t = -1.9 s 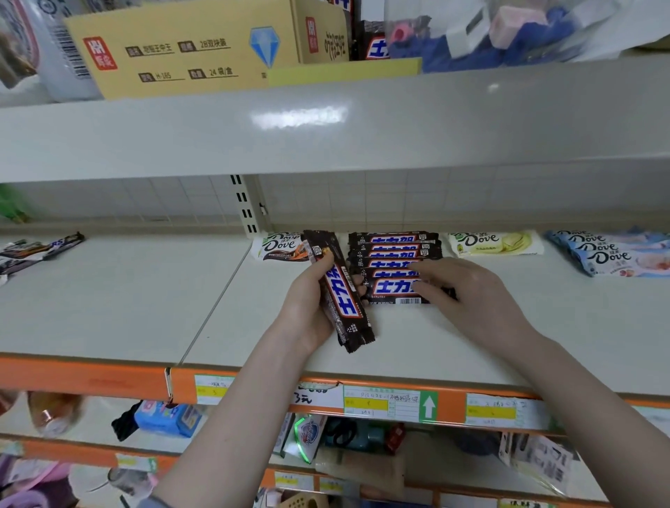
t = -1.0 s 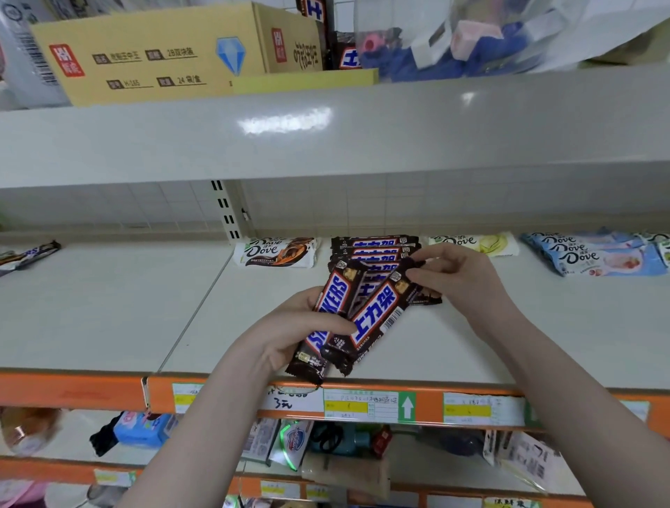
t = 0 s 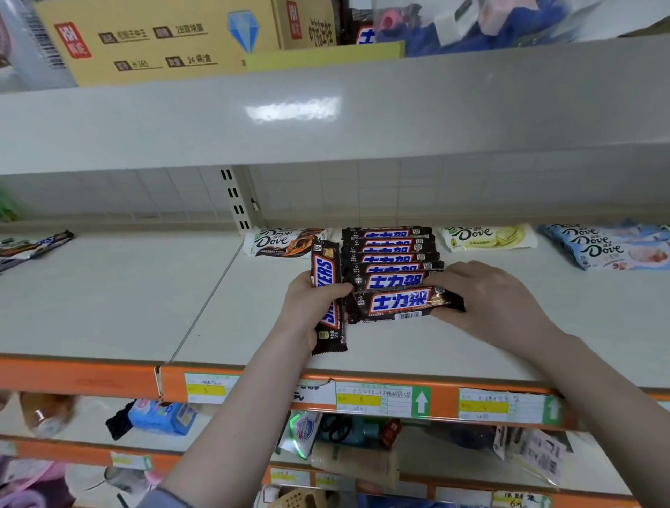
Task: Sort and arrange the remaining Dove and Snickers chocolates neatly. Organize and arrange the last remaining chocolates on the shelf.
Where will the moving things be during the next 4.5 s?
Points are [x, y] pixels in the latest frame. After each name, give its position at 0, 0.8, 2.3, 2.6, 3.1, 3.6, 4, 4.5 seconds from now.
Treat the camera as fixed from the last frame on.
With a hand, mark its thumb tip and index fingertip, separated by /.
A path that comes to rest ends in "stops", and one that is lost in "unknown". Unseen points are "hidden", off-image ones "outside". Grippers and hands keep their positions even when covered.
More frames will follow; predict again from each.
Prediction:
brown Snickers bar: [328, 295] [322, 293] [379, 305] [393, 306] [407, 318] [402, 314] [403, 313] [439, 316]
left hand: [354, 285]/[341, 275] [347, 281]/[337, 274] [380, 312]/[389, 298] [364, 316]/[381, 289] [377, 317]/[374, 301] [376, 325]/[373, 293] [377, 325]/[373, 293] [283, 323]/[263, 301]
right hand: [433, 312]/[429, 285] [422, 305]/[420, 282] [420, 289]/[418, 274] [437, 308]/[425, 276] [448, 325]/[431, 293] [444, 327]/[435, 301] [445, 326]/[435, 299] [356, 319]/[360, 300]

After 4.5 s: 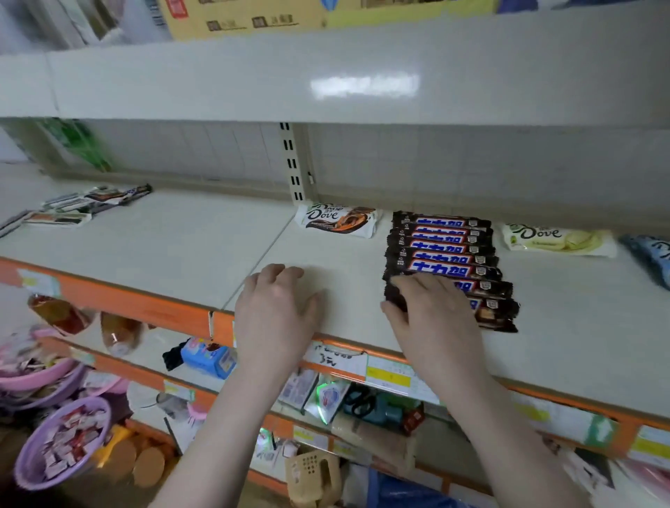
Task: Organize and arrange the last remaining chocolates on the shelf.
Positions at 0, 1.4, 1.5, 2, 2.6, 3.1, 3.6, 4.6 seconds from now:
brown Snickers bar: hidden [90, 210] [90, 210] [90, 210] [100, 218] [96, 235] [44, 232] [121, 296]
white and brown Dove bar: [120, 194] [55, 194] [68, 192] [83, 195] [83, 196] [78, 207] [37, 200] [110, 283]
white Dove bar with blue swirl: [13, 223] outside outside outside outside outside outside [26, 321]
white and brown Dove bar: [58, 218] [58, 218] [58, 218] [58, 218] [74, 227] [55, 216] hidden hidden
left hand: [314, 291]/[298, 268] [13, 220]/outside [19, 221]/outside [9, 230]/[2, 226] [43, 231]/[46, 223] [35, 225]/[35, 219] outside [126, 283]/[144, 290]
right hand: [385, 297]/[392, 280] [74, 205]/[84, 190] [84, 202]/[91, 185] [93, 206]/[112, 195] [93, 219]/[115, 212] [92, 233]/[113, 218] [47, 225]/[62, 211] [128, 306]/[141, 295]

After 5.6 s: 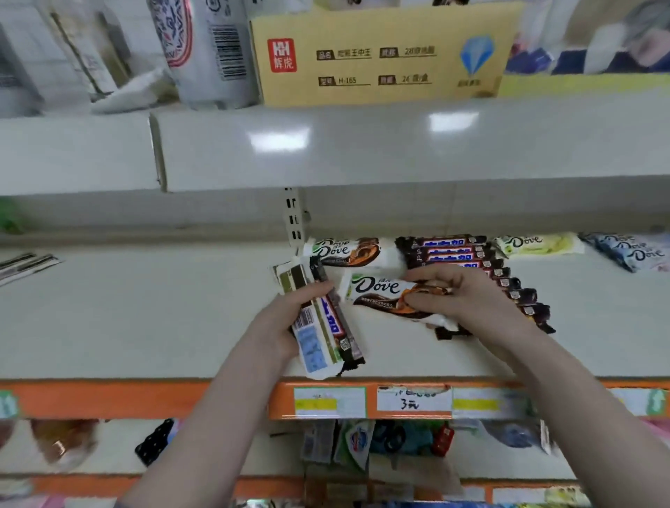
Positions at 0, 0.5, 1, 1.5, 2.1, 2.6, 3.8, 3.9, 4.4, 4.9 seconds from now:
brown Snickers bar: [335, 319] [316, 313] [308, 300] [301, 300] [297, 298] [295, 294] [395, 284] [416, 284] [506, 332] [509, 333]
white and brown Dove bar: [389, 294] [363, 286] [352, 273] [345, 259] [343, 259] [337, 258] [343, 257] stops
white Dove bar with blue swirl: [309, 319] [289, 316] [283, 307] [280, 311] [277, 311] [273, 307] [321, 318] [338, 319] [403, 324] [408, 334]
left hand: [339, 292]/[333, 295] [318, 291]/[311, 298] [304, 280]/[298, 286] [290, 279]/[292, 282] [287, 283]/[287, 284] [282, 278]/[281, 280] [347, 290]/[347, 287] [366, 290]/[364, 287] [426, 289]/[428, 292] [428, 299]/[439, 309]
right hand: [403, 298]/[398, 273] [378, 292]/[368, 270] [368, 288]/[356, 261] [358, 270]/[351, 250] [357, 268]/[351, 255] [342, 263]/[338, 254] [414, 304]/[404, 266] [441, 304]/[431, 266] [537, 350]/[523, 311] [537, 343]/[524, 309]

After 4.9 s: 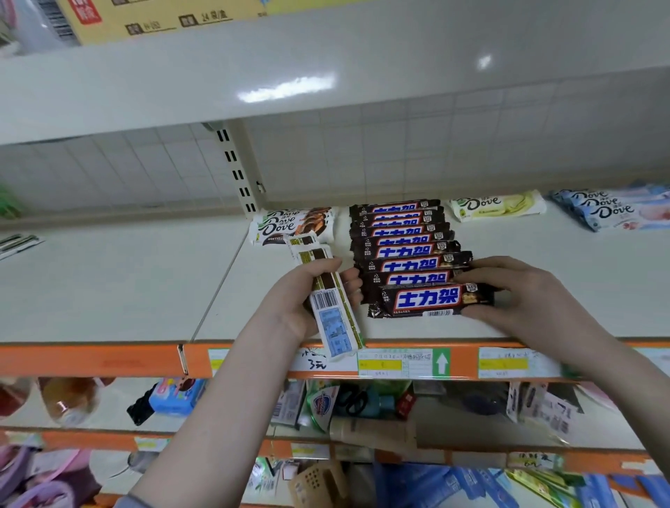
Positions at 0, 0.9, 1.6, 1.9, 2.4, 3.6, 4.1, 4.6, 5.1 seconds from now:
brown Snickers bar: [431, 300] [427, 299] [411, 299] stops
white Dove bar with blue swirl: [327, 301] [323, 297] [238, 264] [228, 249] [313, 253] outside outside outside outside
white and brown Dove bar: hidden hidden [262, 281] [220, 268] [288, 266] [654, 244] outside outside outside
left hand: [348, 266]/[362, 276] [325, 247]/[334, 260] [263, 220]/[263, 233] [242, 233]/[243, 240] [317, 236]/[321, 243] outside outside outside outside
right hand: [459, 310]/[452, 275] [451, 299]/[447, 269] [306, 283]/[285, 274] [305, 248]/[285, 233] [364, 270]/[357, 239] outside outside outside outside

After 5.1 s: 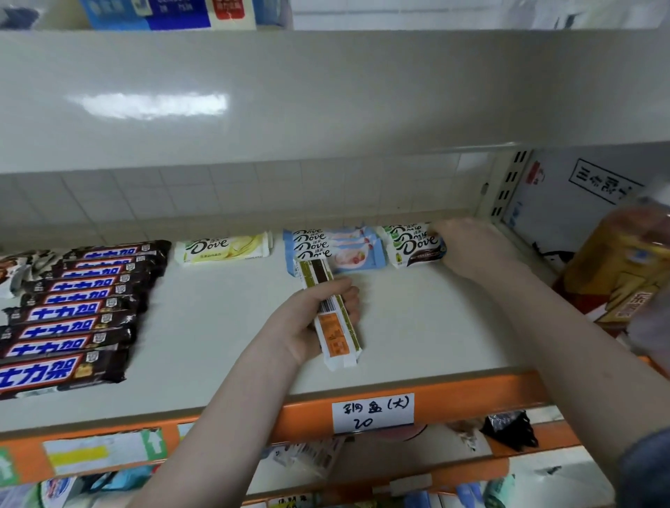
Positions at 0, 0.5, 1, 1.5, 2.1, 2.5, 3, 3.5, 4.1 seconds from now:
white Dove bar with blue swirl: [417, 247] [417, 246] [416, 244] [419, 244] [374, 261] hidden hidden hidden hidden
white and brown Dove bar: [329, 313] [326, 312] [328, 312] [325, 310] [108, 390] outside outside outside outside
left hand: [356, 287]/[353, 288] [352, 286]/[352, 290] [353, 290]/[355, 291] [336, 305]/[349, 289] [151, 379]/[171, 364] outside outside outside outside
right hand: [448, 242]/[431, 230] [453, 246]/[431, 231] [446, 246]/[432, 231] [432, 252]/[416, 232] [144, 303]/[132, 293] outside outside outside outside

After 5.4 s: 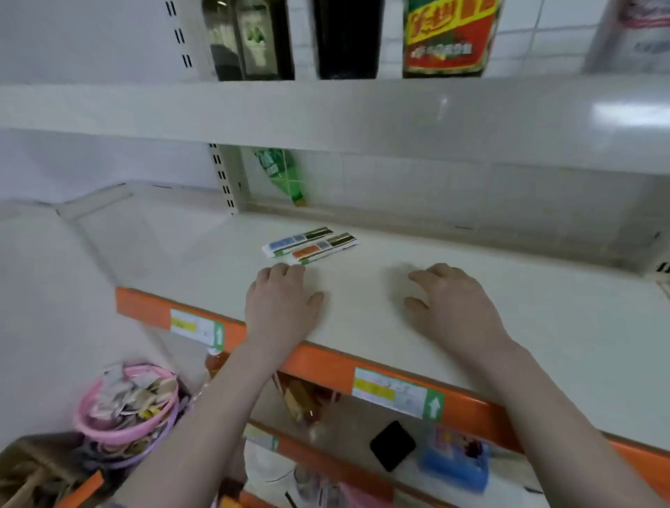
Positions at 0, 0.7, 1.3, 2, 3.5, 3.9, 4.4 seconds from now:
white and brown Dove bar: [322, 248] [322, 245] [356, 276] outside outside outside outside
white Dove bar with blue swirl: [297, 241] [309, 235] [347, 266] outside outside outside outside
left hand: [320, 288]/[300, 266] [310, 254]/[297, 242] [353, 294]/[358, 285] outside outside outside outside
right hand: [406, 295]/[410, 275] [358, 262]/[363, 252] [381, 257]/[394, 236] outside outside outside unknown

